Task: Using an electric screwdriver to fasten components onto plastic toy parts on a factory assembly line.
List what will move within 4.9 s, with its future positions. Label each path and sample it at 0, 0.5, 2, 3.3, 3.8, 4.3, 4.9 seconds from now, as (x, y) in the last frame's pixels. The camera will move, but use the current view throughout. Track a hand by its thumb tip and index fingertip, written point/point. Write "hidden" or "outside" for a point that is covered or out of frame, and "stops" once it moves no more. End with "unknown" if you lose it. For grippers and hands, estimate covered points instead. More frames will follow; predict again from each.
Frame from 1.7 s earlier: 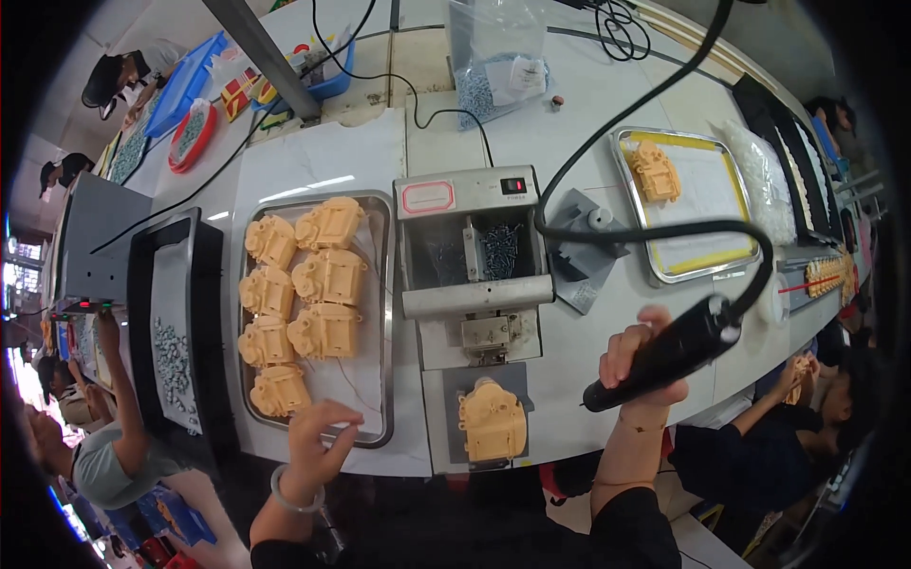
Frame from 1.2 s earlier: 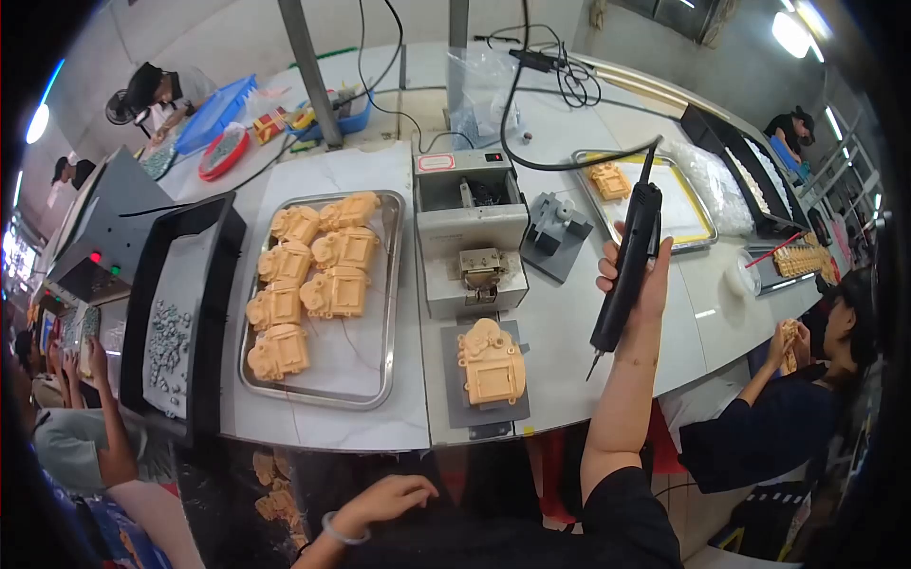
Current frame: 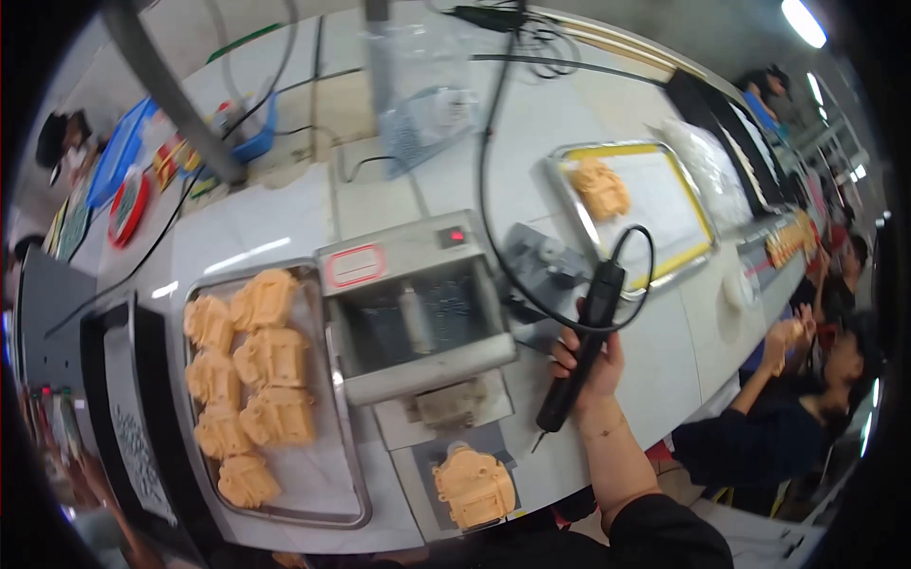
black electric screwdriver: (585, 346) (607, 350) (660, 480) (506, 555) (462, 559) (474, 548) (500, 490)
left hand: (459, 469)/(457, 455) (445, 491)/(437, 477) (473, 527)/(452, 487) (485, 516)/(441, 453) (486, 516)/(442, 452) (489, 514)/(446, 453) (477, 517)/(443, 453)
right hand: (611, 322)/(575, 298) (640, 343)/(610, 321) (699, 510)/(706, 394) outside/(573, 475) outside/(482, 493) outside/(478, 508) outside/(573, 394)

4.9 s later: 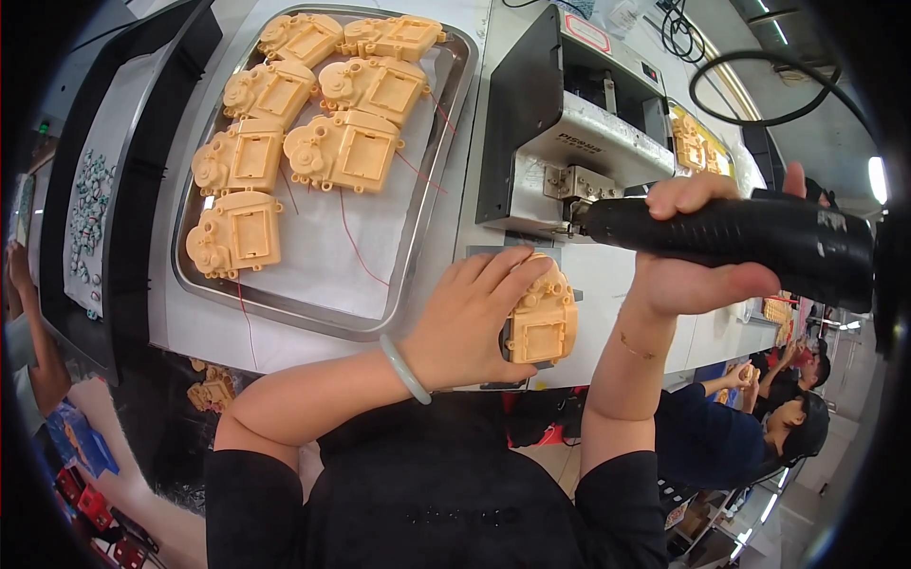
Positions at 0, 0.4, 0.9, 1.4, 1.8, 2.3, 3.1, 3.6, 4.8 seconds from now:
black electric screwdriver: (726, 235) (718, 267) (752, 417) (742, 238) (744, 271) (751, 274) (758, 289) (733, 336) (745, 234)
right hand: (791, 337)/(793, 164) (742, 397)/(793, 193) (778, 489)/(846, 369) (785, 308)/(778, 173) (769, 385)/(806, 233) (780, 363)/(791, 209) (795, 393)/(790, 199) (769, 414)/(775, 259) (798, 309)/(782, 161)

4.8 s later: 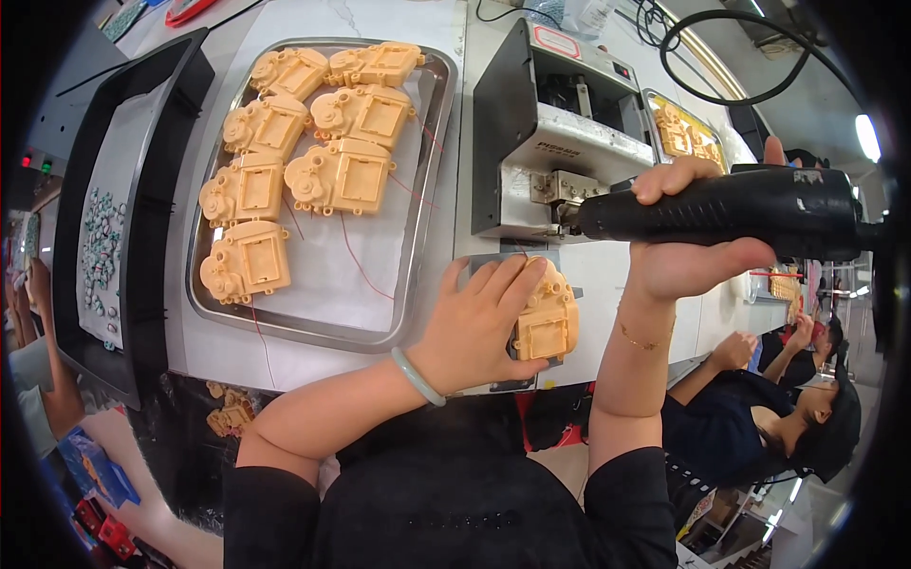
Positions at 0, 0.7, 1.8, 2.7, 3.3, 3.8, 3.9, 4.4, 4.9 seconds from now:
black electric screwdriver: (723, 211) (685, 396) (659, 396) (589, 354) (619, 382) (621, 393) (624, 390) (650, 374) (649, 368)
peach plastic toy gearbox: (545, 313) (542, 310) (548, 309) (563, 312) (248, 443) hidden hidden hidden hidden
peach plastic toy gearbox: (245, 262) (245, 262) (245, 262) (245, 262) (245, 262) (254, 257) (244, 265) (546, 325) (538, 333)
gray assembly jig: (527, 316) (527, 316) (527, 316) (527, 316) (527, 316) (527, 316) (527, 316) (527, 316) (513, 342)
left hand: (535, 362)/(539, 265) (537, 362)/(538, 261) (535, 363)/(544, 264) (548, 362)/(545, 252) (254, 447)/(236, 439) (234, 255)/(207, 246) (225, 261)/(202, 252) (563, 305)/(546, 263) (545, 311)/(524, 281)
right hand: (782, 275)/(754, 134) (738, 489)/(781, 297) (720, 480)/(712, 335) (598, 324)/(594, 276) (629, 383)/(622, 305) (625, 402)/(619, 321) (625, 402)/(619, 322) (651, 380)/(647, 305) (643, 375)/(641, 301)

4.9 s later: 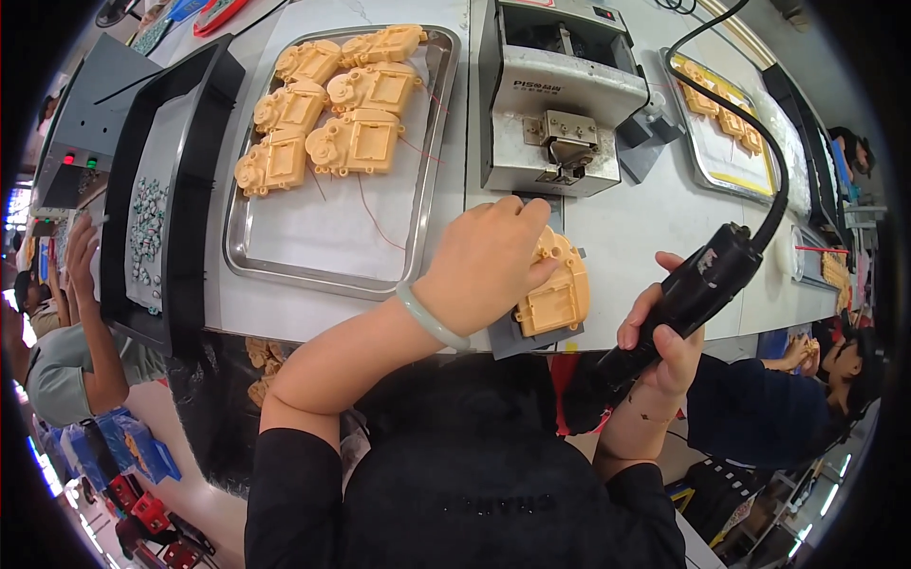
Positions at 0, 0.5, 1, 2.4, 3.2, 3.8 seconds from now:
black electric screwdriver: (669, 324) (603, 297) (607, 304) (610, 269) (679, 99) (679, 112)
gray assembly jig: (534, 302) (522, 282) (530, 285) stops
left hand: (554, 260)/(531, 229) (539, 349)/(502, 232) (537, 339)/(521, 233) (550, 316)/(549, 232) stops
right hand: (660, 329)/(660, 252) (573, 296)/(594, 255) (575, 301)/(603, 252) (577, 278)/(601, 238) (753, 124)/(703, 8) (785, 215)/(714, 13)

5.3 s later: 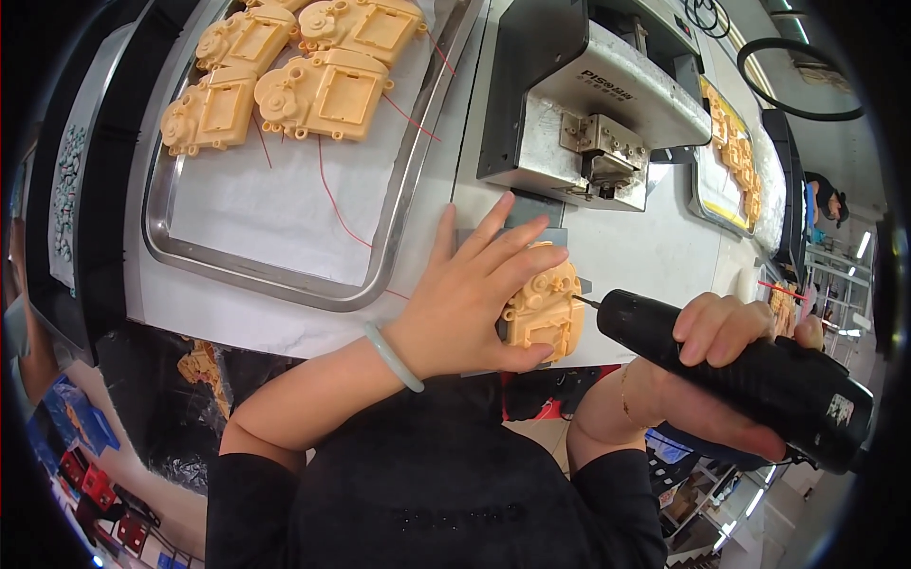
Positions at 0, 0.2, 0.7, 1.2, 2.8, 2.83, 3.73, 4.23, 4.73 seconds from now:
black electric screwdriver: (732, 368) (735, 367) (782, 203) (764, 285) (740, 410) (730, 428) (648, 459) (759, 362) (782, 299)
left hand: (539, 345)/(561, 256) (538, 348)/(558, 251) (532, 371)/(555, 249) (531, 365)/(556, 252) (527, 358)/(553, 248) stops
right hand: (774, 482)/(822, 312) (768, 487)/(820, 295) (860, 311)/(825, 114) unknown

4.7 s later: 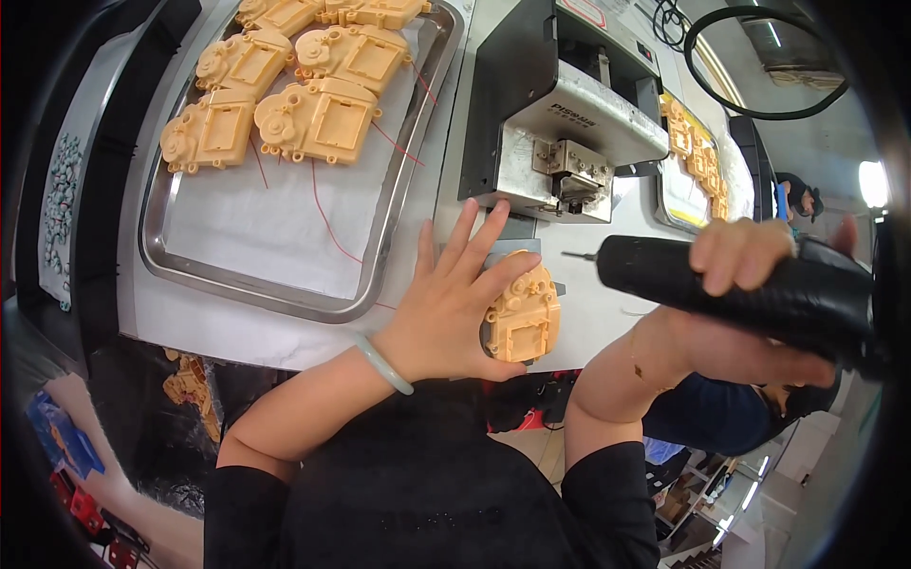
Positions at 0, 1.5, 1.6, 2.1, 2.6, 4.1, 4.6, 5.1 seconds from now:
black electric screwdriver: (737, 287) (730, 260) (725, 327) (688, 359) (671, 328) (572, 333) (575, 344) (609, 381)
peach plastic toy gearbox: (521, 309) (525, 310) (523, 311) (522, 307) (520, 308) (516, 307) (526, 314) (201, 425)
left hand: (510, 360)/(534, 261) (513, 366)/(535, 259) (512, 364)/(531, 256) (518, 364)/(517, 243) (519, 369)/(516, 246) (496, 365)/(524, 239) (490, 370)/(529, 256) (214, 459)/(181, 391)
right hand: (814, 414)/(838, 203) (810, 365)/(796, 175) (799, 438)/(823, 244) (742, 505)/(822, 283) (755, 464)/(778, 215) (550, 340)/(561, 283) (560, 342)/(567, 276) (618, 391)/(602, 301)

